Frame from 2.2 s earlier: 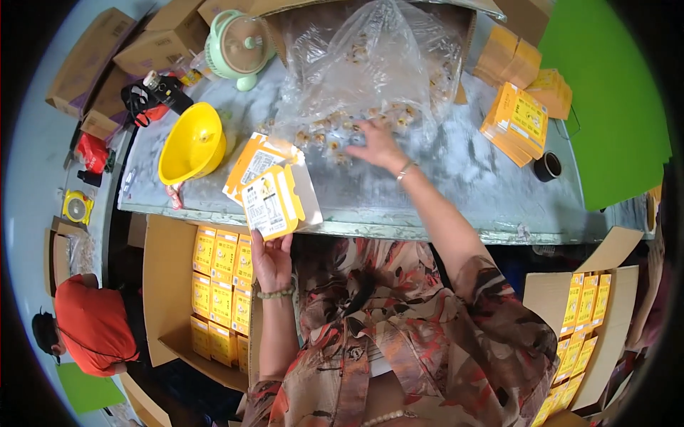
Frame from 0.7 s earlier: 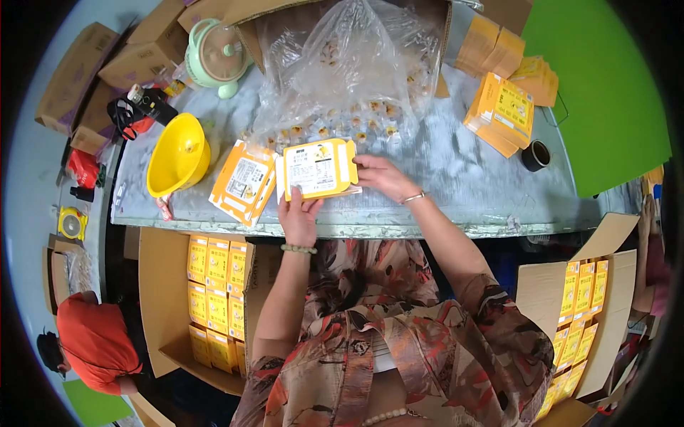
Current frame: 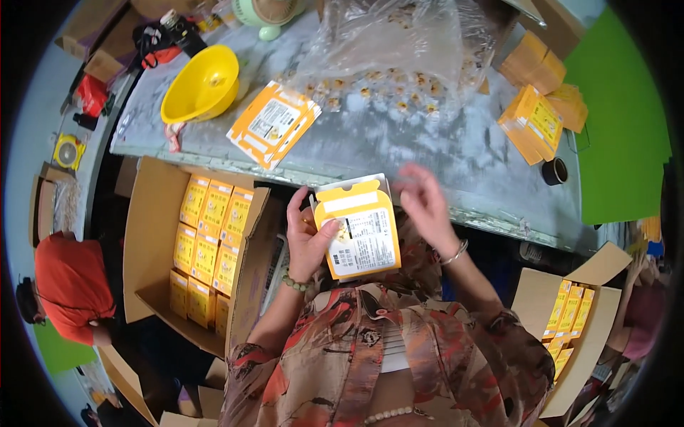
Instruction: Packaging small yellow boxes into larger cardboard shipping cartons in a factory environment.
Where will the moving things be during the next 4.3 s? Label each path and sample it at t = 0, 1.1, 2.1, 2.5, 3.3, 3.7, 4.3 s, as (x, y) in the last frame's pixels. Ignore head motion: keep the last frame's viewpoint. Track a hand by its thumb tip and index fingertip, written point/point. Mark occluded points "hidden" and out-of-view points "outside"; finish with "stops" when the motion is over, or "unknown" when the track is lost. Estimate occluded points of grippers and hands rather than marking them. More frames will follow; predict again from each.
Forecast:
small yellow candy box: (359, 233) (348, 218) (218, 309) (218, 316) stops
small yellow candy box: (274, 124) (274, 124) (274, 124) (274, 124) (270, 123) (269, 116) (325, 190)
left hand: (340, 222)/(314, 187) (290, 209)/(309, 206) (228, 320)/(230, 321) (230, 287)/(223, 286) (284, 154)/(267, 132) (288, 152)/(273, 132) (290, 181)/(271, 158)
right hand: (400, 198)/(402, 173) (380, 252)/(391, 177) (365, 167)/(354, 143) (374, 169)/(365, 147) (280, 110)/(276, 96) (282, 96)/(284, 85) (348, 170)/(344, 145)

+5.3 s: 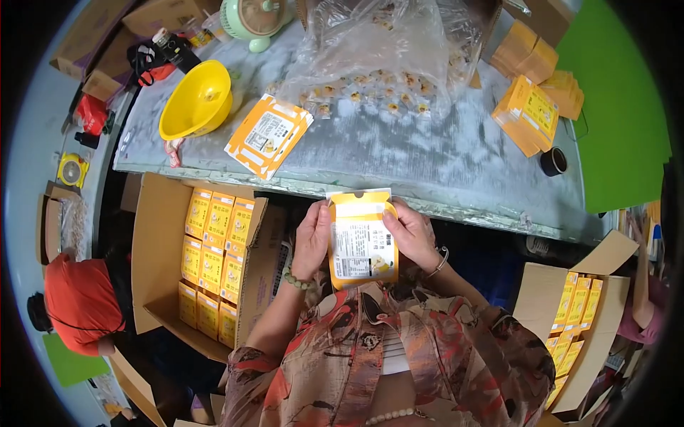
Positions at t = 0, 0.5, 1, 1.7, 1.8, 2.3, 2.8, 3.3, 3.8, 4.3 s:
small yellow candy box: (362, 239) (361, 239) (344, 241) (313, 169) (310, 169) (335, 137) (340, 135) (310, 157) (310, 148) (318, 151)
left hand: (326, 211)/(332, 203) (327, 214)/(334, 203) (314, 233)/(319, 219) (272, 178)/(276, 172) (268, 177)/(273, 171) (298, 143)/(299, 140) (308, 158)/(319, 153) (275, 180)/(284, 174) (271, 172)/(280, 165) (277, 173)/(284, 167)
right hand: (383, 216)/(375, 207) (379, 225)/(373, 207) (366, 122)/(365, 102) (424, 121)/(424, 104) (427, 122)/(426, 105) (407, 167)/(409, 131) (366, 153)/(364, 121) (395, 121)/(394, 105) (441, 126)/(439, 114) (424, 102)/(418, 93)

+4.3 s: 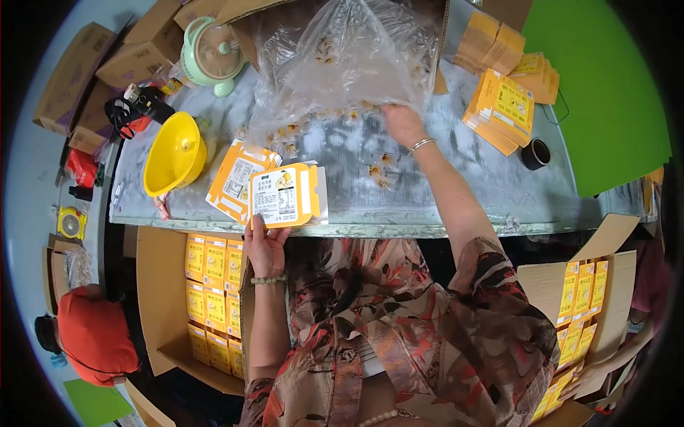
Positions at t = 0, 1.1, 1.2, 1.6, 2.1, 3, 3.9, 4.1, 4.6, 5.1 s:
small yellow candy box: (285, 195) (337, 163) (339, 161) (323, 153) (338, 197) (349, 282) (273, 282) (203, 281) (197, 266) (204, 246)
left hand: (255, 218)/(261, 212) (304, 171)/(307, 166) (309, 171)/(313, 167) (298, 189)/(310, 177) (296, 236)/(283, 213) (323, 270)/(329, 258) (249, 268)/(253, 250) (194, 307)/(189, 297) (200, 281)/(198, 293) (208, 267)/(210, 279)
right hand: (391, 120)/(384, 111) (383, 192)/(380, 158) (376, 188)/(372, 158) (363, 166)/(361, 127) (375, 163)/(379, 165) (371, 264)/(359, 252) (301, 311)/(258, 287) (284, 237)/(254, 209) (352, 206)/(344, 193) (350, 209)/(344, 202)

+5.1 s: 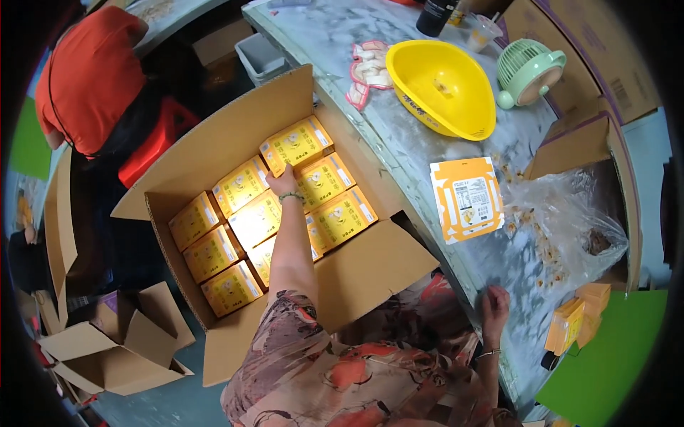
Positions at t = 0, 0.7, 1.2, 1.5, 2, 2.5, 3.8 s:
small yellow candy box: (467, 199) (460, 192) (461, 191) (483, 210) (465, 343) (475, 347) (456, 316)
left hand: (280, 166)/(263, 173) (449, 228)/(452, 200) (444, 226)/(446, 198) (457, 225)/(458, 193) (466, 319)/(470, 305) (468, 346)/(467, 326) (446, 309)/(448, 288)
right hand: (485, 296)/(488, 289) (470, 181)/(477, 166) (470, 180)/(482, 171) (507, 206)/(513, 197) (489, 336)/(492, 330) (491, 344)/(493, 337) (532, 250)/(532, 247)

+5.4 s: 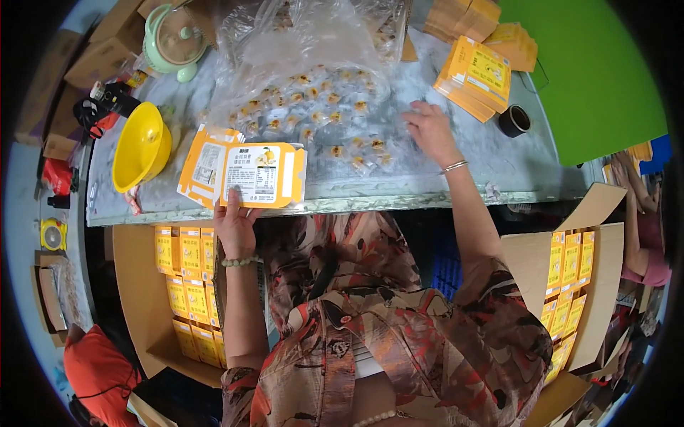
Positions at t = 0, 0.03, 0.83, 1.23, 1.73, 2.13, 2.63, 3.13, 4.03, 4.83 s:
small yellow candy box: (262, 174) (262, 172) (319, 150) (249, 183) (228, 200) (221, 200) (236, 196) (258, 170) (285, 273) (267, 256)
left hand: (230, 193)/(233, 186) (230, 190)/(232, 183) (286, 170)/(292, 163) (220, 211)/(231, 195) (211, 229)/(220, 216) (208, 226)/(217, 217) (226, 219)/(225, 214) (253, 195)/(249, 188) (285, 257)/(278, 238) (237, 249)/(238, 226)
right hand: (408, 132)/(405, 118) (412, 130)/(409, 116) (345, 173)/(342, 136) (404, 117)/(413, 97) (309, 135)/(316, 106) (337, 160)/(338, 131) (316, 153)/(311, 130) (298, 160)/(304, 133) (335, 238)/(326, 213) (327, 254)/(322, 201)

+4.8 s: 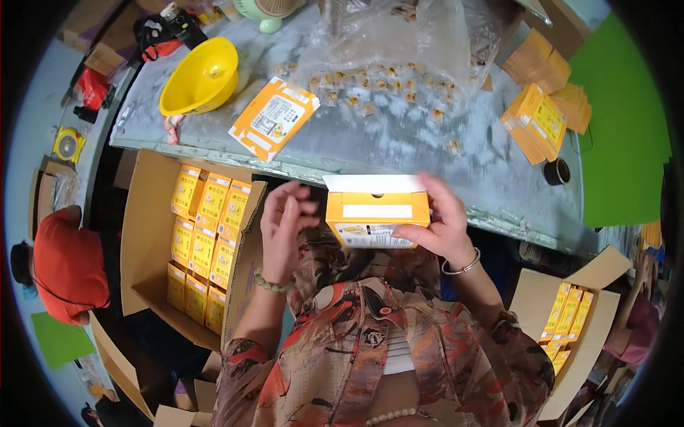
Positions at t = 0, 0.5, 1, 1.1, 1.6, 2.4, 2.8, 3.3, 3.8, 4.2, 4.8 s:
small yellow candy box: (377, 213) (199, 193) (202, 206) (206, 201) stops
small yellow candy box: (274, 118) (274, 118) (274, 118) (274, 118) (274, 122) (280, 172) (346, 245) (352, 230) (353, 240) (347, 237) (326, 200)
left hand: (296, 207)/(297, 185) (201, 210)/(207, 197) (214, 214)/(220, 218) (208, 219)/(215, 229) (286, 155)/(267, 135) (269, 158)/(255, 138) (357, 226)/(347, 197) (331, 213)/(321, 188) (325, 219)/(328, 196) (323, 232)/(327, 214) (287, 197)/(286, 183)
right hand: (392, 236)/(407, 185) (357, 176)/(347, 137) (382, 166)/(379, 156) (350, 148)/(347, 138) (291, 104)/(293, 88) (316, 125)/(315, 109) (397, 227)/(396, 227) (381, 202)/(386, 170) (376, 223)/(368, 199) (410, 178)/(420, 158) (390, 111)/(395, 88)

